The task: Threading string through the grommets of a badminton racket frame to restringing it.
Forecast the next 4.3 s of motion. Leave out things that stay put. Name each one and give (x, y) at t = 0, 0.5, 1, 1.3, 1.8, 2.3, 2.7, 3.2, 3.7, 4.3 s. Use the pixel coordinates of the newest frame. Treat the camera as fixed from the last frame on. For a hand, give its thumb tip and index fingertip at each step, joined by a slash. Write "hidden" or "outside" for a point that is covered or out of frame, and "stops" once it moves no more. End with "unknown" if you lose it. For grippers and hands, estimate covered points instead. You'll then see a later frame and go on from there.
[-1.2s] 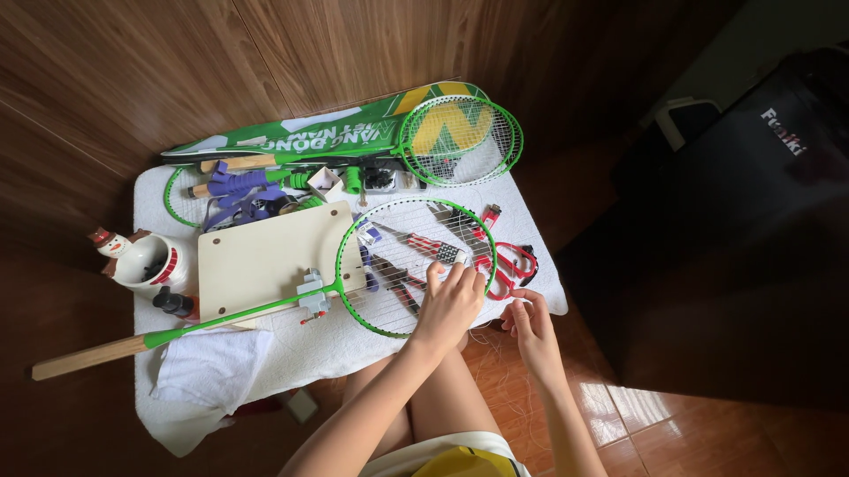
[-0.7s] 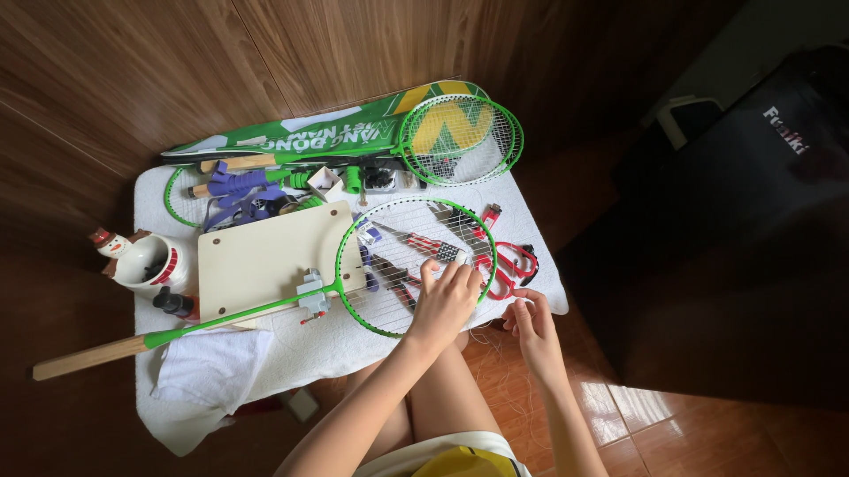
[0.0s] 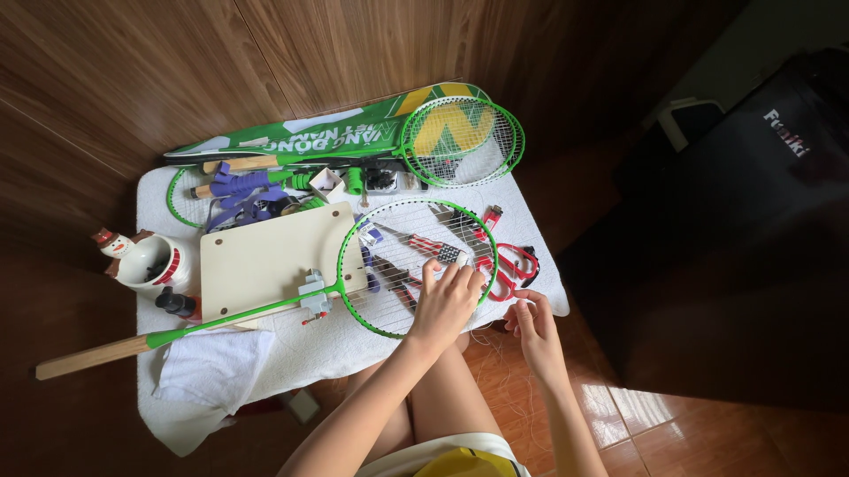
thin white racket string: (508, 295) (508, 297) (507, 297) (507, 296) (507, 296) (507, 295) (507, 294) (500, 290) (502, 287) (583, 328)
left hand: (470, 284)/(473, 279) (469, 287)/(474, 279) (479, 282)/(476, 281) (472, 287)/(476, 281) (470, 287)/(479, 282) (470, 286)/(479, 281) (471, 285)/(478, 279) (486, 287)/(489, 284) (485, 303)/(493, 281) (510, 362)/(512, 351)
right hand: (519, 304)/(514, 296) (520, 304)/(513, 296) (517, 305)/(511, 298) (516, 305)/(510, 297) (516, 304)/(510, 296) (517, 303)/(511, 295) (517, 303)/(510, 295) (510, 298)/(502, 291) (509, 289)/(500, 291) (629, 344)/(619, 346)

